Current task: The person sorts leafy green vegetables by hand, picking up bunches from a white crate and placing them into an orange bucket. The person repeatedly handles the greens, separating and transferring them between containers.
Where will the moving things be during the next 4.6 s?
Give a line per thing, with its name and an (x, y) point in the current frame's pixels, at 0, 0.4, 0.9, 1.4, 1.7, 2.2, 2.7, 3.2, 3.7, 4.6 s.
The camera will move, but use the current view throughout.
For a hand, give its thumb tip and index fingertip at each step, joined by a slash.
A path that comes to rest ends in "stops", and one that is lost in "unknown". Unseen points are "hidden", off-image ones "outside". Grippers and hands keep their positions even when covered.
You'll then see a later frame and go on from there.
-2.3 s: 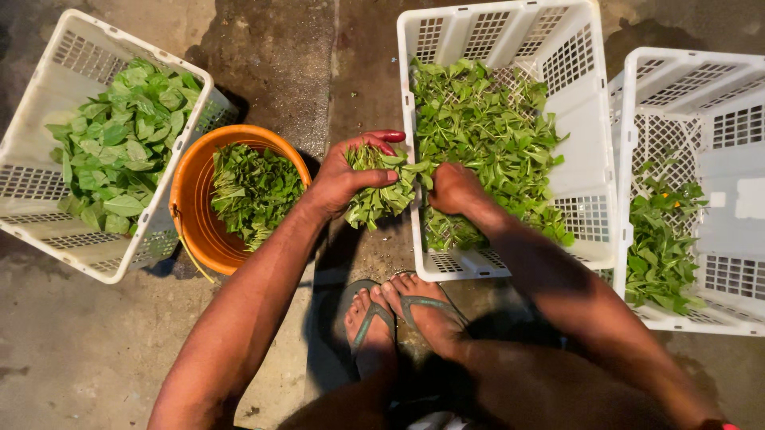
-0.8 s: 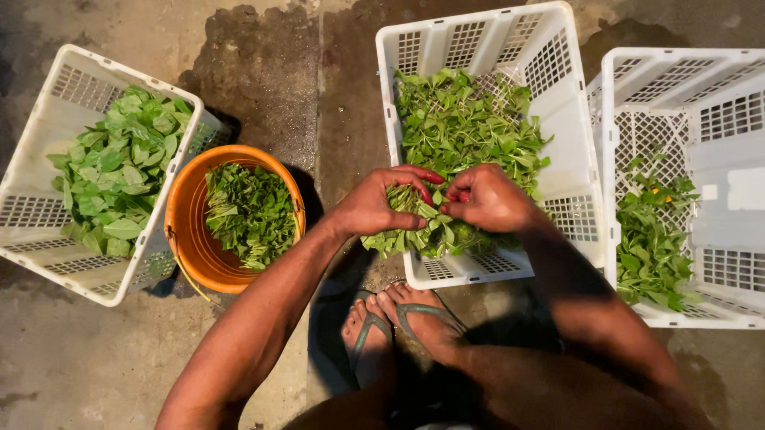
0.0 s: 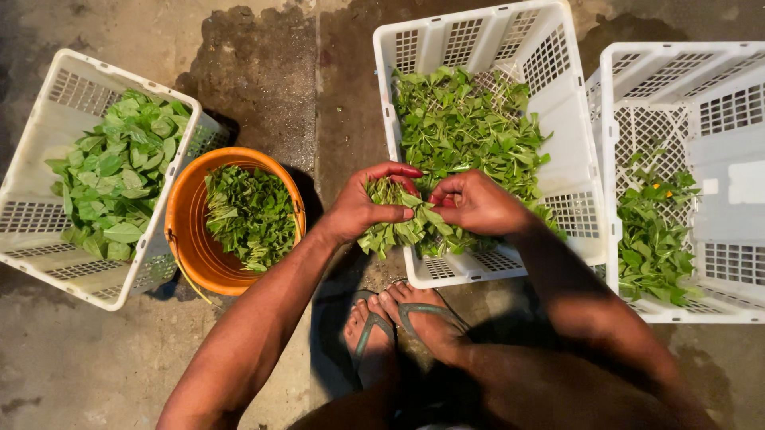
large bunch of leafy greens: (394, 217) (385, 214) (385, 186) (377, 172) (365, 190) (295, 231) (277, 240) (278, 227) (248, 188) (227, 237)
left hand: (411, 216)/(419, 175) (399, 211)/(406, 176) (400, 177)/(397, 145) (394, 159)/(384, 134) (377, 174)/(362, 151) (276, 200)/(276, 197) (222, 230)/(252, 210) (211, 233)/(246, 211) (126, 242)/(149, 232) (165, 227)/(174, 227)
right hand: (434, 218)/(431, 210) (461, 190)/(450, 168) (411, 159)/(413, 149) (408, 151)/(403, 128) (386, 169)/(390, 150) (302, 239)/(299, 200) (276, 260)/(271, 218) (275, 232)/(266, 215) (249, 192)/(234, 174) (219, 257)/(234, 222)

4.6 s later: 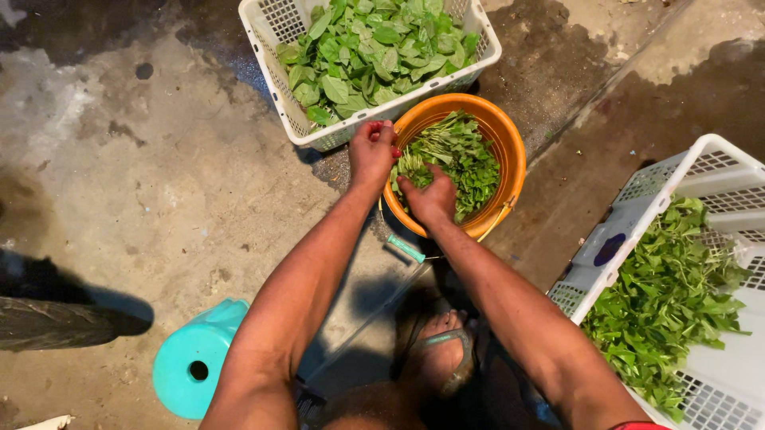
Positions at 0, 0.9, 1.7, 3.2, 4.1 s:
large bunch of leafy greens: (416, 171) (431, 176) hidden hidden hidden
white plastic crate of green sprigs: (681, 287) (681, 287) (681, 287) (681, 287) (619, 225)
left hand: (389, 123)/(390, 128) (434, 143)/(407, 155) (446, 153)/(411, 154) (384, 197)/(385, 172) (544, 279)/(512, 248)
right hand: (400, 180)/(429, 164) (416, 190)/(432, 169) (403, 197)/(429, 165) (762, 286)/(744, 249) (743, 268)/outside

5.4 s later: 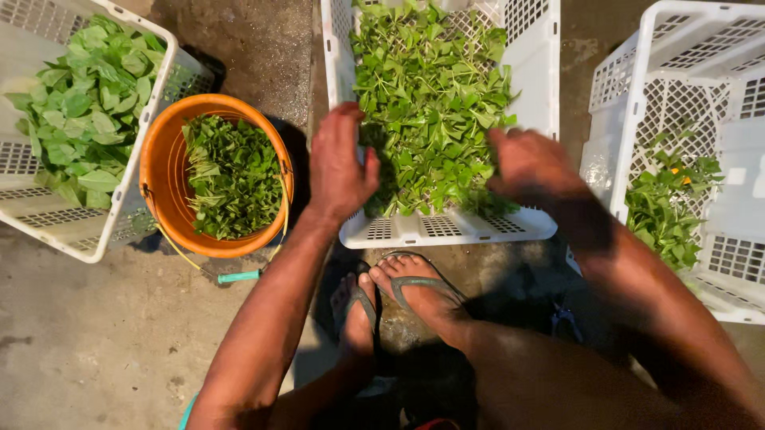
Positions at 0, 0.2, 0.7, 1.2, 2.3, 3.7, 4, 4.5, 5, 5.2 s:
loose heap of leafy greens: (430, 173) (430, 173) (445, 179) (435, 130) (428, 107) (430, 117) hidden hidden hidden hidden
left hand: (364, 155)/(356, 115) (393, 188)/(408, 142) (407, 190)/(409, 142) (412, 146)/(357, 103) (398, 120)/(395, 100) (414, 174)/(389, 120) (403, 168)/(384, 117) (416, 170)/(399, 121) (391, 150)/(382, 124) (389, 151)/(383, 125)
right hand: (504, 176)/(500, 138) (484, 194)/(466, 165) (473, 189)/(471, 167) (451, 147)/(478, 60) (469, 165)/(456, 99) (479, 120)/(473, 111) (452, 152)/(448, 128) (428, 163)/(421, 147) (436, 160)/(437, 156) (441, 161)/(445, 146)

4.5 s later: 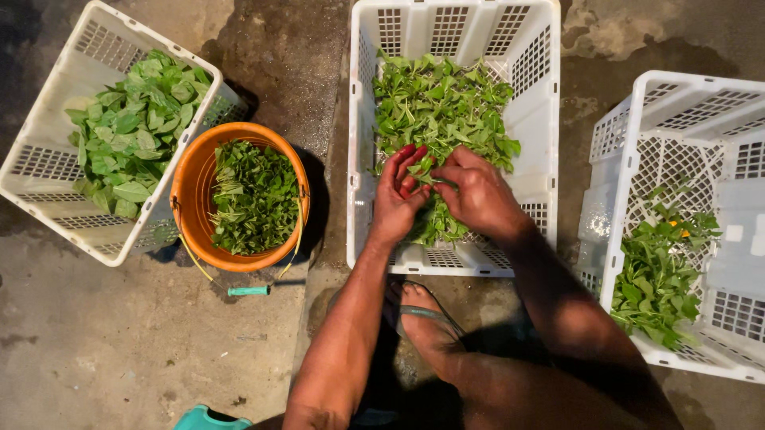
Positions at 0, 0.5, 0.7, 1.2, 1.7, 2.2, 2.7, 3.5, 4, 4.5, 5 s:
small bunch of green sprigs: (420, 171) (410, 179) (415, 183) (425, 187) (425, 187) (418, 180) (421, 178) (428, 194) (436, 215) (411, 194) (386, 183)
left hand: (427, 193)/(413, 148) (405, 174)/(398, 150) (403, 175)/(398, 150) (437, 189)/(421, 158) (437, 189)/(420, 157) (415, 180)/(414, 152) (426, 182)/(423, 161) (435, 184)/(432, 175) (448, 219)/(440, 195) (423, 192)/(425, 196) (390, 171)/(398, 168)
right hand: (438, 187)/(432, 172) (445, 185)/(447, 181) (450, 186)/(455, 172) (450, 184)/(450, 174) (453, 182)/(445, 172) (467, 176)/(467, 170) (437, 180)/(437, 177) (443, 181)/(442, 178) (449, 205)/(447, 205) (436, 163)/(434, 149) (453, 168)/(454, 160)

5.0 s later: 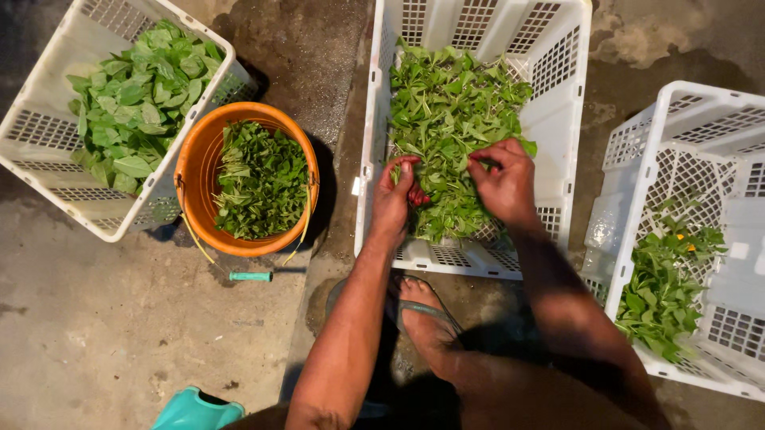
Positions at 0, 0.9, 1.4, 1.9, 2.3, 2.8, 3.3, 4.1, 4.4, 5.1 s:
small bunch of green sprigs: (400, 176) (420, 188) (401, 181) (410, 182) (414, 188) (399, 179) (421, 188) (397, 175) (420, 185) (402, 169)
left hand: (406, 164)/(414, 161) (434, 178)/(438, 177) (403, 163)/(413, 170) (420, 170)/(428, 163) (411, 168)/(424, 172) (415, 171)/(420, 162) (437, 176)/(440, 171) (418, 165)/(416, 158) (440, 173)/(442, 171) (422, 158)/(421, 155)
right hand: (471, 164)/(473, 156) (436, 185)/(439, 182) (445, 174)/(465, 172) (458, 185)/(458, 177) (438, 201)/(437, 189) (470, 156)/(476, 148) (441, 196)/(444, 193) (476, 145)/(479, 135) (444, 190)/(445, 177) (471, 165)/(475, 157)

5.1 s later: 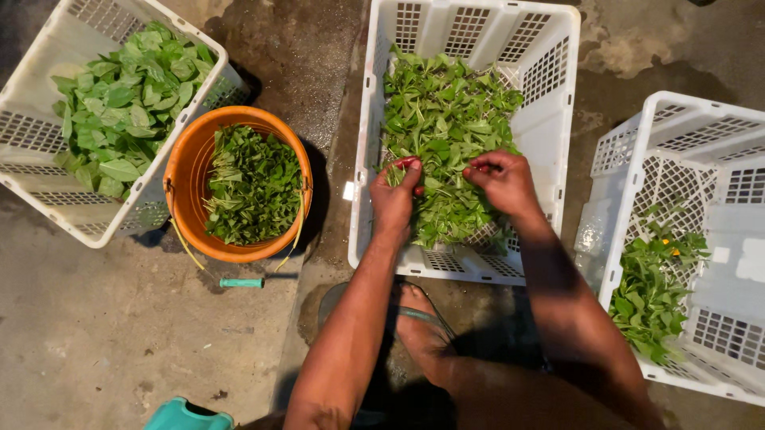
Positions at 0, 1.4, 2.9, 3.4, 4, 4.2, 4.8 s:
small bunch of green sprigs: (398, 176) (419, 180) (406, 176) (406, 181) (422, 187) (407, 183) (399, 180)
left hand: (419, 165)/(417, 162) (441, 170)/(438, 161) (420, 166)/(425, 163) (413, 165)/(417, 168) (446, 182)/(443, 174) (424, 177)/(425, 170) (414, 167)/(420, 171)
right hand: (465, 172)/(470, 165) (460, 174)/(466, 169) (458, 175)/(459, 170) (464, 176)/(463, 172) (462, 177)/(461, 173) (473, 175)/(473, 174) (476, 132)/(476, 120)

